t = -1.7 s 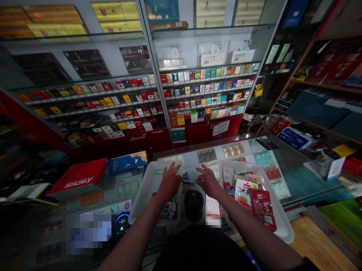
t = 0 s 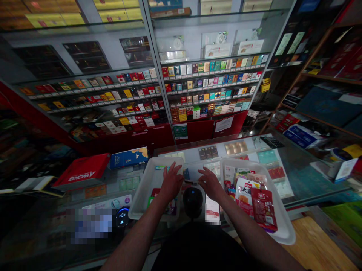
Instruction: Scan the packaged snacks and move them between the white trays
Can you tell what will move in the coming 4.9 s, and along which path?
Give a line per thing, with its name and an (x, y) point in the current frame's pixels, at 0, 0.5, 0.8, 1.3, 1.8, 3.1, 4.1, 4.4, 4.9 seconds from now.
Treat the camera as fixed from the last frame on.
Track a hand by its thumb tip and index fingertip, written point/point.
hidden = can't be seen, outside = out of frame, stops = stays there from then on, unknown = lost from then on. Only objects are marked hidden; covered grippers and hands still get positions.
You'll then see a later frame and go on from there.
small dark snack bar with barcode: (191, 181) (191, 182) (192, 183) (201, 177) (234, 195) (255, 215) stops
left hand: (182, 179)/(183, 182) (183, 178)/(183, 180) (181, 179)/(183, 180) (192, 175)/(193, 177) (226, 196)/(225, 195) (166, 195)/(169, 190) (157, 182)/(160, 177) (157, 182)/(161, 173) (157, 175)/(161, 172)
right hand: (200, 182)/(198, 183) (200, 181)/(198, 183) (201, 181)/(198, 181) (212, 173)/(210, 175) (244, 187)/(240, 187) (199, 186)/(198, 186) (167, 172)/(169, 173) (169, 171)/(171, 173) (167, 174)/(169, 174)

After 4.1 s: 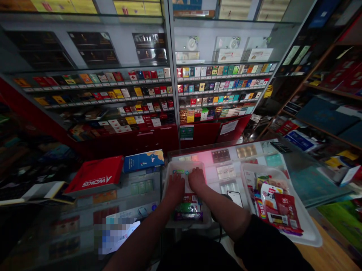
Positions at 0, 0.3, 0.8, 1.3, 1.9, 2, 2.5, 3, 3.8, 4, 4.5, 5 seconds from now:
slim green candy stick: (187, 172) (187, 172) (185, 178) (188, 178) (190, 174) (191, 173) (203, 172) (214, 177) (219, 182) stops
left hand: (182, 187)/(183, 181) (182, 186)/(183, 177) (180, 180)/(182, 176) (182, 181)/(183, 180) (184, 175)/(185, 175) (185, 175)/(186, 175) (197, 179)/(199, 172) (211, 182)/(214, 179) (216, 185)/(217, 182) stops
right hand: (192, 177)/(192, 177) (192, 175)/(192, 176) (191, 179)/(191, 178) (194, 178)/(194, 174) (198, 173)/(199, 178) (199, 173)/(202, 178) (212, 171)/(215, 178) (223, 175)/(222, 180) (231, 183)/(228, 183) (232, 183)/(229, 187) (227, 183)/(227, 188) (228, 182)/(227, 186)

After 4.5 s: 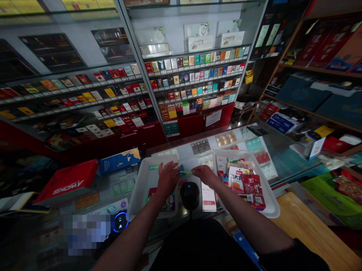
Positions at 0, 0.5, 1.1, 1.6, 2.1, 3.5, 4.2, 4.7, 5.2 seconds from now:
slim green candy stick: (186, 172) (188, 173) (187, 174) (188, 173) (205, 172) hidden (246, 199) stops
left hand: (178, 175)/(181, 171) (180, 177)/(183, 173) (179, 176)/(182, 173) (179, 175)/(182, 172) (198, 178)/(200, 174) (191, 186)/(192, 180) (142, 184)/(145, 176) (145, 172)/(148, 170) (147, 169)/(149, 169)
right hand: (192, 172)/(194, 177) (194, 171)/(194, 175) (194, 174)/(192, 173) (195, 172)/(193, 170) (215, 172)/(211, 168) (209, 174)/(206, 171) (157, 179)/(158, 174) (158, 173)/(158, 171) (157, 168)/(157, 168)

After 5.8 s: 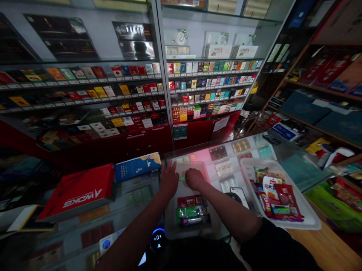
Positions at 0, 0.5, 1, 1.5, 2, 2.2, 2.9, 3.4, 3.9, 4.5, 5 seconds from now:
slim green candy stick: (182, 178) (189, 179) (207, 180) (221, 180) (222, 181) (223, 181) (223, 180) (242, 178) (274, 194) (282, 207) (282, 207)
left hand: (177, 177)/(177, 178) (183, 182)/(184, 179) (200, 183)/(203, 181) (218, 183)/(220, 182) (220, 184)/(221, 181) (220, 184)/(222, 181) (220, 183)/(222, 179) (240, 182)/(241, 181) (275, 196)/(273, 191) (290, 211)/(284, 204) (272, 213)/(268, 204)
right hand: (189, 179)/(188, 177) (197, 182)/(196, 179) (218, 182)/(216, 181) (234, 183)/(230, 179) (235, 184)/(231, 180) (236, 184)/(231, 180) (236, 183)/(232, 179) (257, 181)/(251, 177) (291, 196)/(281, 192) (295, 207)/(285, 199) (276, 197)/(270, 191)

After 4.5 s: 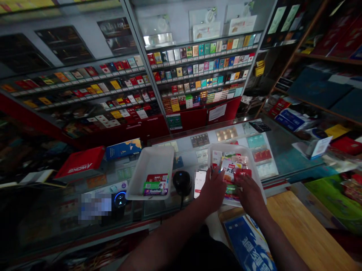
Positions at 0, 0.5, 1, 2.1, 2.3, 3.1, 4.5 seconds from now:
green snack pouch: (154, 185) (154, 185) (154, 185) (154, 185) (154, 185) (146, 175) (184, 162)
left hand: (225, 189)/(225, 185) (197, 187)/(199, 181) (148, 182)/(152, 179) (143, 182)/(146, 183) (141, 183)/(145, 183) (131, 174)/(136, 175) (173, 158)/(174, 162)
right hand: (239, 188)/(233, 181) (212, 176)/(210, 172) (164, 177)/(161, 171) (156, 183)/(157, 181) (158, 184)/(159, 181) (161, 170)/(162, 170) (199, 158)/(198, 160)

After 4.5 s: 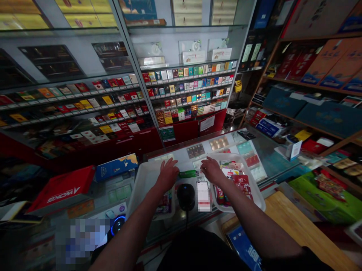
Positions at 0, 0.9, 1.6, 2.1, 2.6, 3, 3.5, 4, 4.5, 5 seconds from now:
green snack pouch: (188, 174) (190, 178) (197, 172) (221, 169) (231, 181) (239, 190) stops
left hand: (177, 172)/(178, 175) (178, 176)/(180, 176) (185, 170)/(186, 173) (211, 173)/(212, 176) (234, 192)/(234, 193) (227, 197)/(228, 197) (179, 202)/(181, 199) (145, 202)/(146, 198) (148, 201)/(151, 195) (149, 198)/(152, 194)
right hand: (201, 169)/(201, 171) (202, 172)/(202, 174) (210, 167)/(209, 169) (232, 163)/(227, 163) unknown

